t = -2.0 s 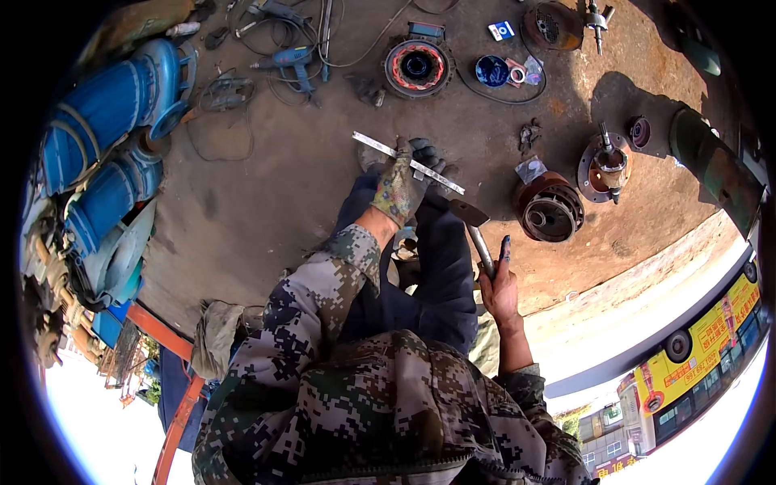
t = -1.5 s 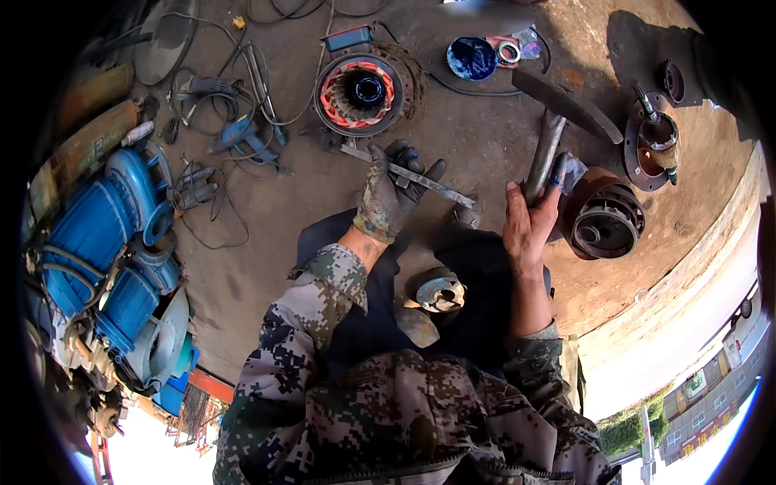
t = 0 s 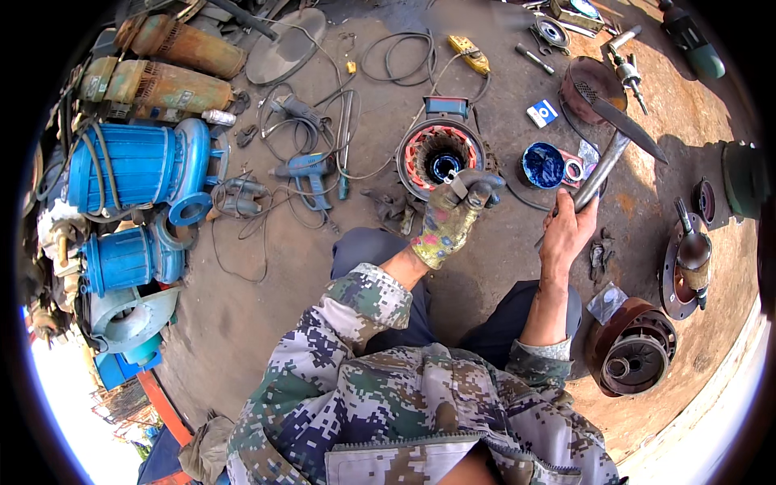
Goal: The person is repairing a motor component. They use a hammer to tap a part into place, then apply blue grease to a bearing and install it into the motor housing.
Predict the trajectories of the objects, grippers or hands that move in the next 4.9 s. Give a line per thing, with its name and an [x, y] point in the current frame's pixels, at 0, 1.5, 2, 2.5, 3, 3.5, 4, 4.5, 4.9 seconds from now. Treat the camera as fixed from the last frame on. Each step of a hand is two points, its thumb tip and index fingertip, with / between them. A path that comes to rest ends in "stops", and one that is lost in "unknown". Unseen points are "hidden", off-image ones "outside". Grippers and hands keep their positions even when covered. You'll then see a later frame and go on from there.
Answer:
metal-handled hammer: [609, 160] [583, 153] [558, 156] [494, 133] [524, 132] [515, 156] [477, 134] [497, 133] [516, 157]
steel vernier caliper: [458, 187] [449, 133] [460, 134] [458, 141] [443, 129] [447, 130] stops
left hand: [490, 189]/[496, 179] [474, 139]/[468, 137] [475, 146]/[468, 145] [470, 151]/[465, 146] [465, 130]/[461, 129] [464, 132]/[462, 130] [466, 133]/[465, 133] [475, 133]/[474, 131] [468, 133]/[467, 134]
right hand: [565, 187]/[570, 189] [544, 191]/[560, 169] [539, 211]/[548, 201] [534, 206]/[542, 195] [540, 211]/[550, 204] [532, 228]/[538, 208] [522, 190]/[522, 153] [531, 205]/[536, 168] [531, 230]/[537, 213]

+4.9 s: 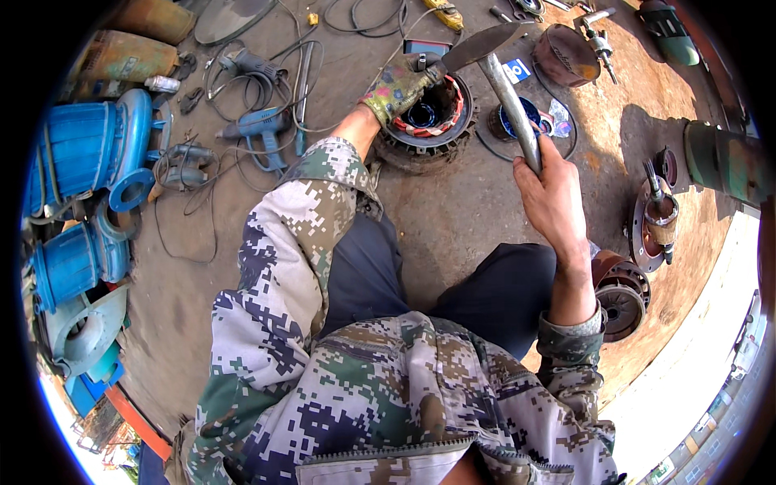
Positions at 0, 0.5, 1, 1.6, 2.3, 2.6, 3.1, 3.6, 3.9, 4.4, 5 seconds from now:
metal-handled hammer: [504, 90] [462, 64] [472, 43] [499, 79] [510, 65] [506, 73] [479, 60] [479, 73] [501, 71] [488, 63] [491, 81]
steel vernier caliper: [423, 65] [421, 66] [421, 62] [427, 71] [420, 68] [421, 68] [442, 75] [449, 81] [426, 67] [419, 75] [425, 75]
left hand: [443, 72]/[438, 74] [441, 70]/[437, 66] [440, 68]/[439, 66] [449, 77]/[439, 73] [443, 73]/[440, 73] [446, 71]/[444, 73] [461, 77]/[456, 83] [469, 92]/[457, 91] [451, 74]/[447, 77] [442, 79]/[433, 78] [450, 75]/[441, 77]
right hand: [522, 162]/[525, 148] [510, 129]/[510, 100] [515, 117]/[518, 84] [523, 149]/[529, 140] [527, 137]/[532, 127] [524, 144]/[533, 138] [528, 134]/[526, 106] [533, 135]/[526, 91] [528, 143]/[532, 114] [522, 141]/[524, 102] [521, 157]/[520, 122]

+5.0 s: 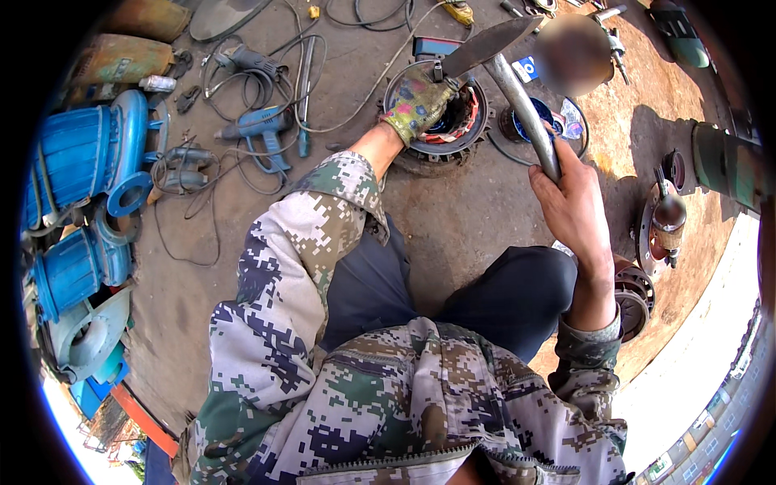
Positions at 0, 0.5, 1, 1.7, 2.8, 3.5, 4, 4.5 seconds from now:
metal-handled hammer: [510, 89] [533, 61] [548, 80] [478, 79] [500, 80] [507, 96] [516, 87] [519, 96]
steel vernier caliper: [438, 75] [452, 77] [434, 69] [433, 76] [447, 77] [428, 82] [419, 72] [443, 76]
left hand: [464, 77]/[454, 78] [479, 88]/[468, 84] [464, 77]/[459, 78] [457, 79]/[451, 76] [478, 85]/[470, 87] [450, 86]/[444, 82] [444, 77]/[440, 77] [466, 80]/[462, 83]
right hand: [539, 172]/[539, 133] [565, 155]/[569, 107] [555, 163]/[559, 143] [532, 154]/[530, 104] [551, 154]/[549, 113] [533, 177]/[535, 139] [533, 169]/[536, 140] [539, 176]/[545, 164]

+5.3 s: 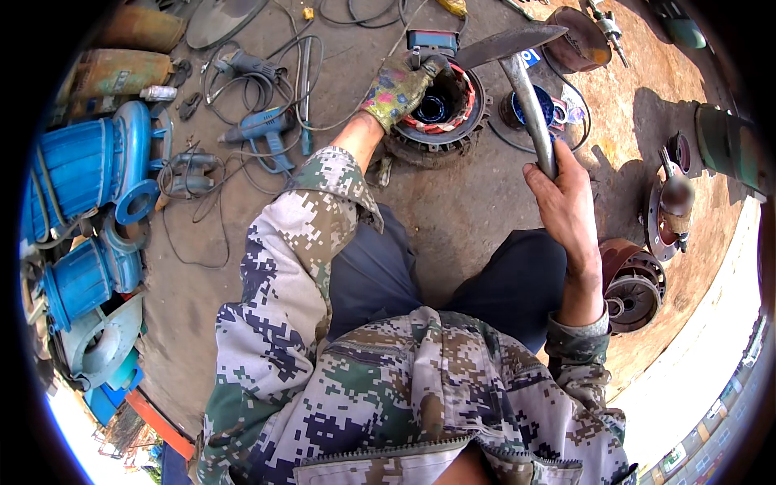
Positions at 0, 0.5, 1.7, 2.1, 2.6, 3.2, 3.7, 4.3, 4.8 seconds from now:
metal-handled hammer: [525, 93] [531, 50] [501, 83] [539, 44] [531, 90] [519, 94] [482, 74] [505, 79] [488, 76]
steel vernier caliper: [416, 61] [423, 68] [431, 76] [434, 73] [418, 65] [425, 81] [432, 72] [432, 72] [439, 78]
left hand: [442, 66]/[435, 67] [450, 72]/[439, 70] [448, 84]/[436, 80] [444, 82]/[438, 80] [440, 74]/[441, 71] [443, 97]/[446, 86] [446, 88]/[444, 81] [450, 89]/[448, 81] [452, 91]/[448, 83]
right hand: [531, 166]/[537, 156] [536, 137]/[541, 94] [530, 161]/[529, 130] [550, 146]/[550, 103] [540, 165]/[544, 153] [540, 171]/[542, 155] [535, 143]/[531, 107] [541, 159]/[545, 143] [534, 148]/[535, 121]

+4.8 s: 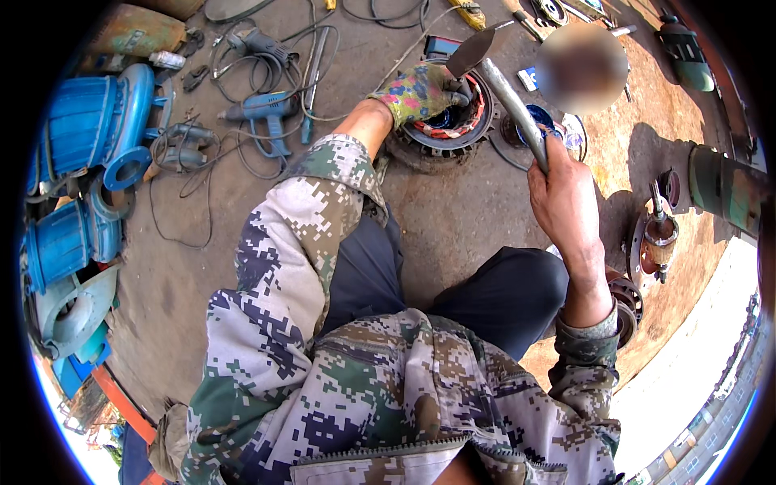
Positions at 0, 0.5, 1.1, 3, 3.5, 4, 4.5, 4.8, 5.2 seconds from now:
metal-handled hammer: [504, 92] [510, 78] [589, 135] [509, 88] [544, 108] [533, 102] [532, 110] [534, 105] [521, 93]
left hand: [463, 101]/[460, 93] [454, 91]/[452, 84] [462, 111]/[461, 109] [464, 95]/[463, 90] [460, 102]/[461, 96] [468, 112]/[466, 104] [451, 96]/[451, 85] [446, 97]/[449, 87] [454, 99]/[451, 88]
right hand: [537, 167]/[542, 142] [542, 157]/[545, 128] [570, 193]/[575, 179] [554, 163]/[555, 137] [556, 179]/[563, 178] [557, 174]/[561, 161] [535, 181]/[544, 179] [540, 177]/[548, 175] [546, 174]/[550, 165]

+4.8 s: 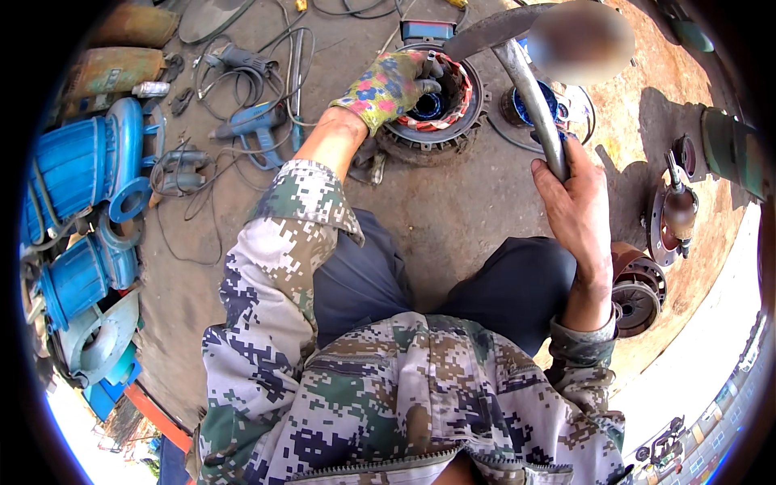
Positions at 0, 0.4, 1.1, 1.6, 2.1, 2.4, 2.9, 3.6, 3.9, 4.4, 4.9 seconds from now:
metal-handled hammer: [524, 82] [506, 71] [502, 52] [544, 89] [559, 88] [539, 77] [532, 104] [537, 71] [500, 68] [530, 87] [500, 48]
steel vernier caliper: [428, 67] [423, 67] [421, 65] [436, 65] [447, 71] [448, 75] [421, 65] [432, 65] [419, 58] [432, 71] [418, 70]
left hand: [430, 84]/[433, 73] [438, 86]/[433, 74] [431, 86]/[429, 75] [447, 86]/[443, 74] [456, 92]/[449, 77] [451, 88]/[445, 76] [426, 81]/[435, 71] [431, 78]/[438, 71] [428, 77]/[430, 67] [432, 89]/[434, 76] [435, 95]/[427, 80]
right hand: [540, 164]/[550, 161] [545, 161]/[549, 149] [543, 142]/[550, 129] [559, 166]/[564, 156] [564, 153]/[564, 124] [563, 157]/[572, 150] [546, 183]/[557, 183] [544, 146]/[554, 134] [537, 151]/[548, 149] [549, 173]/[559, 170] [543, 147]/[547, 128]

